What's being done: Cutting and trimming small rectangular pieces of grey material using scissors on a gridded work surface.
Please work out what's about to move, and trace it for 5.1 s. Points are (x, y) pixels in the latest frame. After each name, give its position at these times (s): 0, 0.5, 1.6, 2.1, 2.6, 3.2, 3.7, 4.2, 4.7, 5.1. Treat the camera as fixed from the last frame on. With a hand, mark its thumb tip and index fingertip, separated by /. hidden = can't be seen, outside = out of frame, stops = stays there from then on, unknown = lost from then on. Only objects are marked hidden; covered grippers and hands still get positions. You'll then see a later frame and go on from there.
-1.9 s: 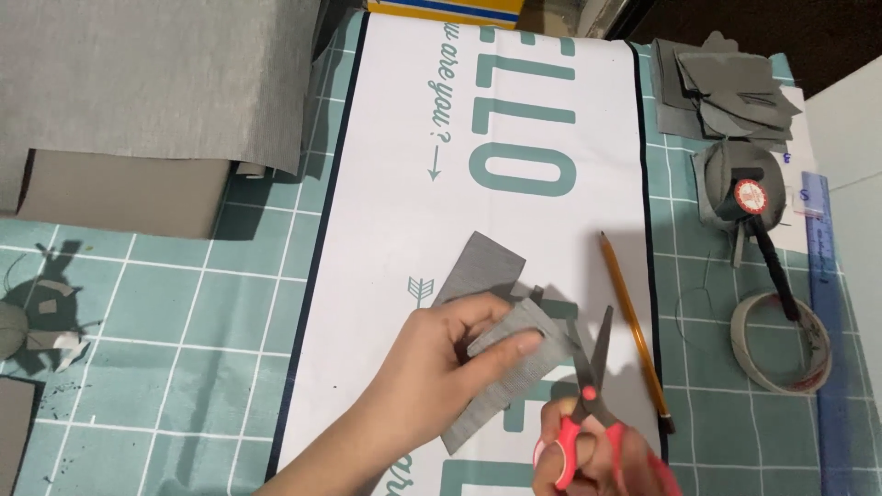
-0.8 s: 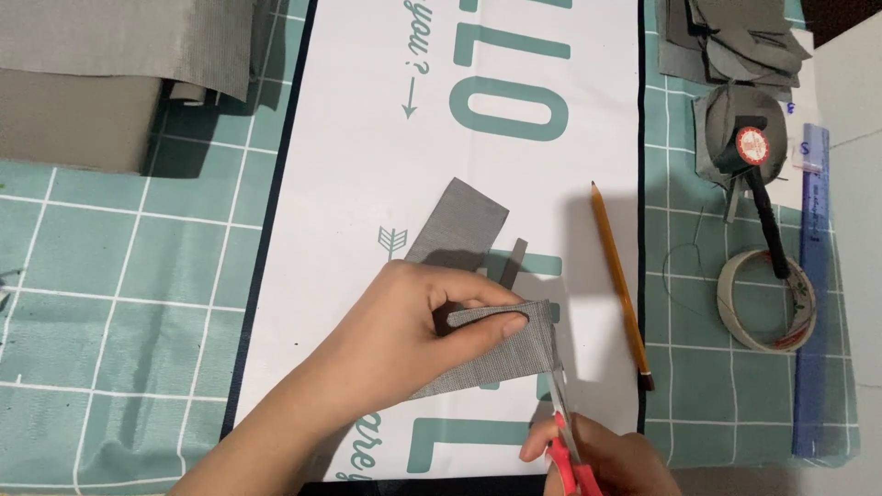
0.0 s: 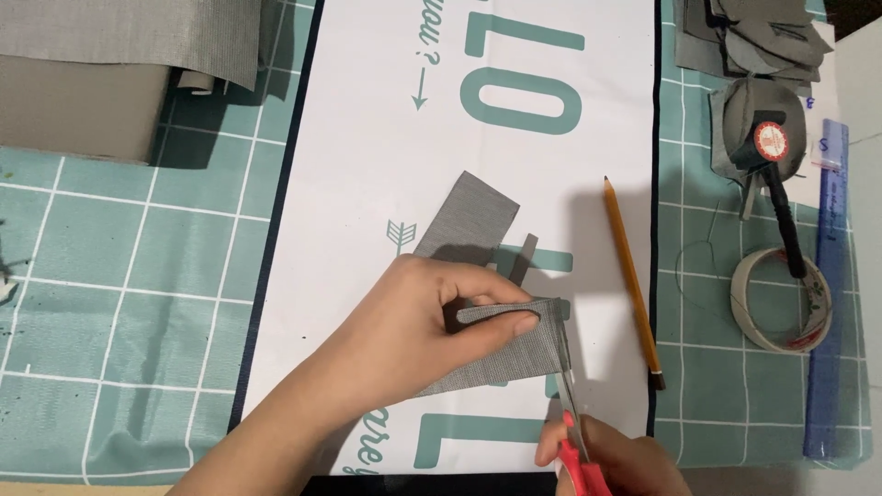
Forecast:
red-handled scissors: (571, 423) (570, 419) hidden (563, 409) (697, 377) (653, 375) outside (828, 468) (803, 455) (777, 447)
narrow grey rectangle: (502, 347) (501, 343) (500, 360) (503, 357) (517, 330) (527, 328) (716, 377) (655, 418) (640, 416) (621, 419)
left hand: (532, 322)/(539, 317) (523, 309)/(527, 323) (528, 331)/(527, 346) (529, 325)/(533, 334) (495, 281)/(499, 265) (502, 314)/(520, 241) (681, 284)/(624, 310) (721, 228)/(736, 244) (744, 234)/(749, 234) (739, 226)/(747, 227)

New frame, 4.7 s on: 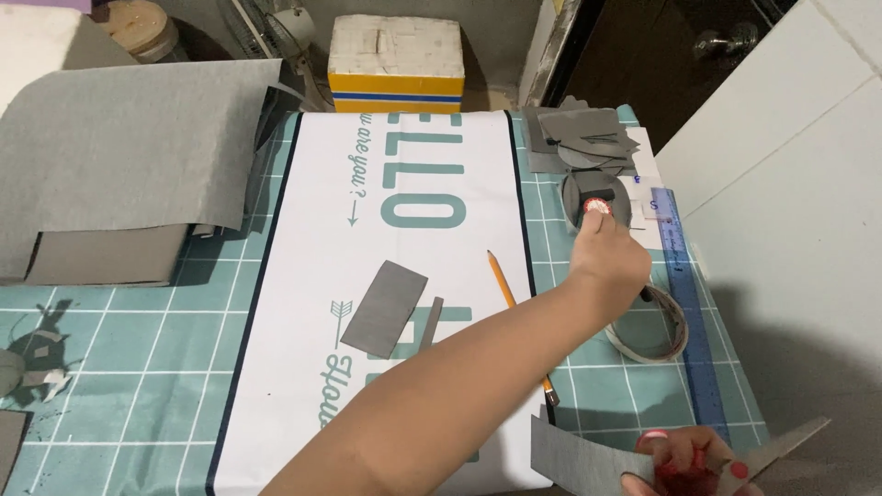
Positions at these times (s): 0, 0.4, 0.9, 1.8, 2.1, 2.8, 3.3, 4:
red-handled scissors: (733, 471) (722, 473) (709, 467) (666, 447) (650, 437) (644, 416) (619, 379) (583, 389)
narrow grey rectangle: (593, 462) (585, 472) (577, 470) (539, 461) (532, 456) (531, 445) (505, 410) (427, 396)
long grey offcut strip: (431, 324) (431, 324) (431, 324) (431, 324) (431, 324) (255, 329) (98, 334) (80, 352)
left hand: (602, 280)/(609, 280) (593, 274)/(602, 275) (599, 276)/(610, 277) (424, 357)/(410, 357) (406, 378)/(406, 342) (365, 387)/(370, 377) (89, 364)/(102, 331) (396, 407)/(406, 383)
right hand: (744, 485)/(729, 470) (716, 491)/(714, 469) (614, 480)/(659, 472) (591, 468)/(614, 454) (611, 442)/(612, 440) (572, 437)/(609, 430) (549, 405)/(579, 393) (497, 409)/(521, 399)

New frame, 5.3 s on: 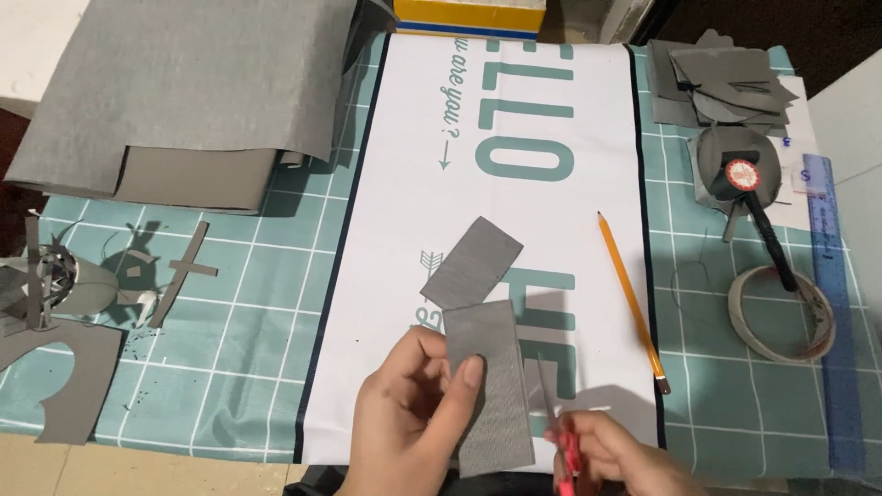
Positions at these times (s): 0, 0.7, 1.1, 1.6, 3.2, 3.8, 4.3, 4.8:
red-handled scissors: (566, 444) (545, 469) stops
right hand: (573, 452)/(548, 436) outside/(506, 481) outside/(502, 476) outside/(510, 477) outside/(491, 466) outside/(519, 448) (519, 490)/(514, 452) outside/(517, 438)

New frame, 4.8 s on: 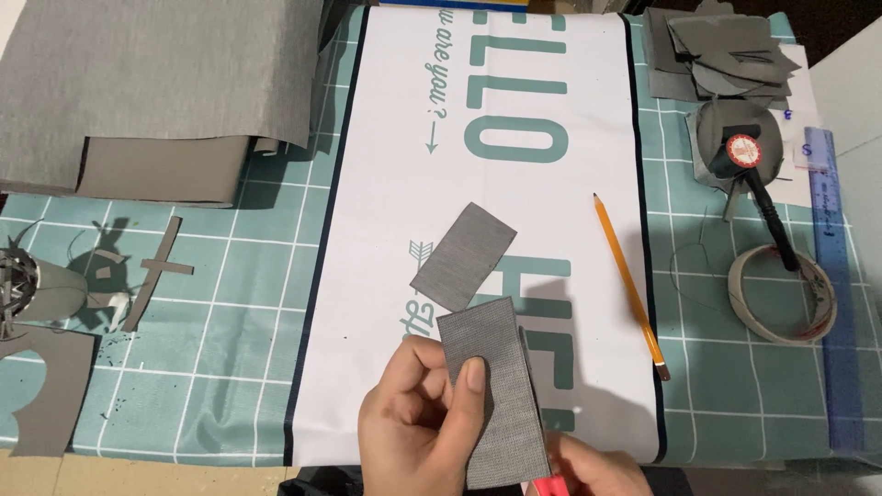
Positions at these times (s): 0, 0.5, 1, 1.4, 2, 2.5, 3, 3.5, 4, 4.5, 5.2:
red-handled scissors: (546, 457) (560, 414) (578, 402) (550, 313) (565, 293) (565, 293) (565, 293) (565, 293) (565, 293) (600, 325) (587, 369)
narrow grey rectangle: (495, 391) (464, 379) (435, 374) (451, 390) (478, 384) (633, 324) (604, 338) (579, 348) (502, 381) stops
wider grey rectangle: (463, 256) (463, 256) (463, 256) (463, 256) (463, 256) (463, 256) (463, 256) (463, 256) (474, 244) (490, 311) (487, 368)
thin curved grey sliver: hidden hidden (492, 392) (495, 395) (498, 400) (501, 404) (357, 348) (209, 290) stops
left hand: (477, 366)/(462, 399) (444, 355)/(436, 377) (409, 348)/(412, 364) (428, 360)/(432, 372) (460, 376)/(458, 372) (480, 388)/(482, 397) (470, 378)/(470, 372) (200, 301)/(155, 264) (473, 256)/(434, 203) (490, 307)/(494, 309) (486, 363)/(503, 327)
right hand: (513, 489)/(514, 428) (576, 422)/(541, 460) (559, 447)/(546, 411) (581, 352)/(580, 324) (552, 374)/(555, 358) (663, 348)/(656, 359) (639, 352)/(633, 360) (609, 369)/(602, 362) (563, 359)/(584, 349) (597, 381)/(617, 348) (621, 418)/(606, 382)

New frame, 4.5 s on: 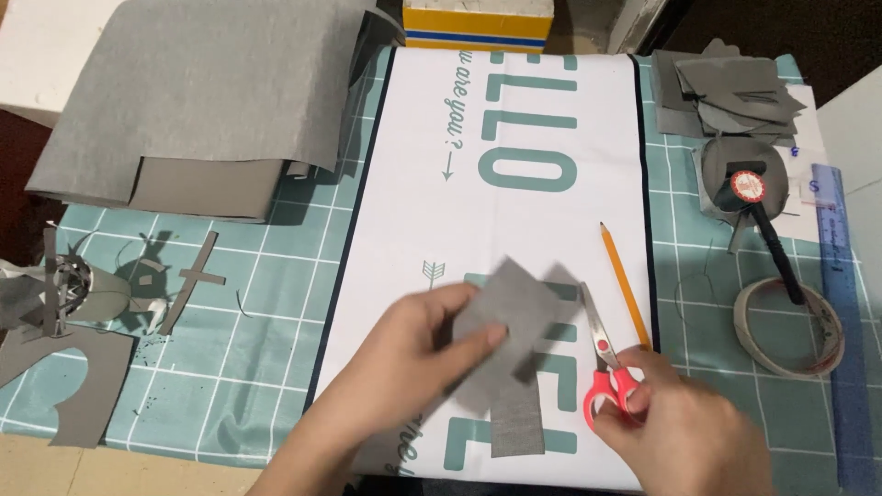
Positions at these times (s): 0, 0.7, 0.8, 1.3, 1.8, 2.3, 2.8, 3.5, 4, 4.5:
red-handled scissors: (606, 354) (593, 397) (584, 406) (608, 358) (630, 371) (567, 372) (563, 373) (609, 373) (612, 388) (617, 383)
wider grey rectangle: (499, 335) (494, 389) (490, 384) (496, 288) (508, 331) (498, 360) (495, 350) (411, 273) (421, 302) (426, 305)
left hand: (499, 331)/(503, 333) (493, 384)/(510, 351) (488, 377)/(504, 345) (488, 283)/(498, 274) (519, 302)/(519, 317) (526, 321)/(470, 338) (521, 312)/(457, 323) (446, 326)/(456, 292) (473, 375)/(479, 313) (453, 335)/(466, 303)
right hand: (604, 410)/(625, 378) (628, 448)/(613, 411) (621, 453)/(613, 411) (593, 405)/(593, 353) (625, 409)/(602, 375) (573, 419)/(562, 433) (571, 423)/(560, 432) (586, 418)/(598, 364) (593, 436)/(612, 380) (616, 441)/(623, 378)

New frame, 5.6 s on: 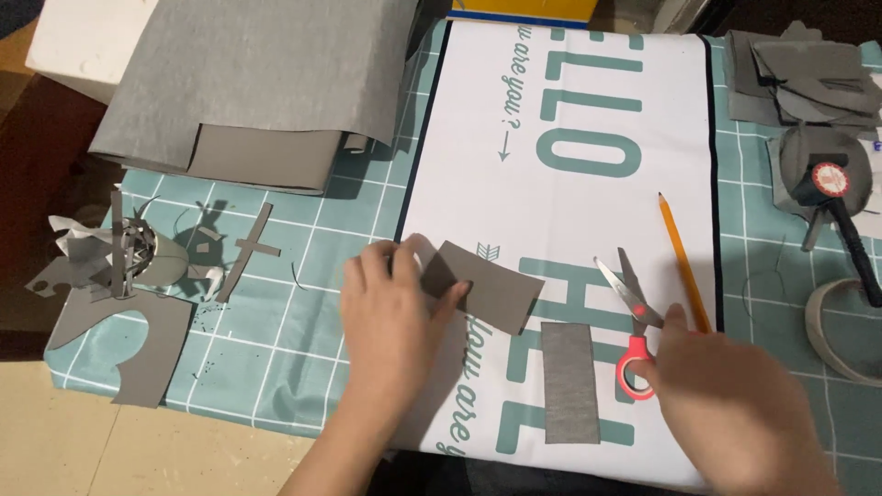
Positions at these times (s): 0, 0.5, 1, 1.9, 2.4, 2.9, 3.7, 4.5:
narrow grey rectangle: (569, 383) (569, 383) (569, 383) (569, 383) (569, 383) (516, 335) (559, 378) (552, 360)
wider grey rectangle: (481, 287) (531, 326) (527, 337) (552, 357) (666, 308) (658, 310) (538, 333) (538, 333)
left hand: (462, 284)/(417, 243) (493, 319)/(496, 313) (456, 327)/(482, 327) (454, 318)/(493, 343) (521, 346)/(522, 306) (508, 344)/(502, 336) (535, 410)/(521, 385) (544, 413)/(545, 408)
right hand: (642, 370)/(681, 332) (548, 351)/(560, 327) (606, 339)/(584, 354) (625, 364)/(616, 366) (711, 336)/(718, 331) (709, 354)/(726, 344) (605, 351)/(603, 340) (589, 349)/(594, 324)

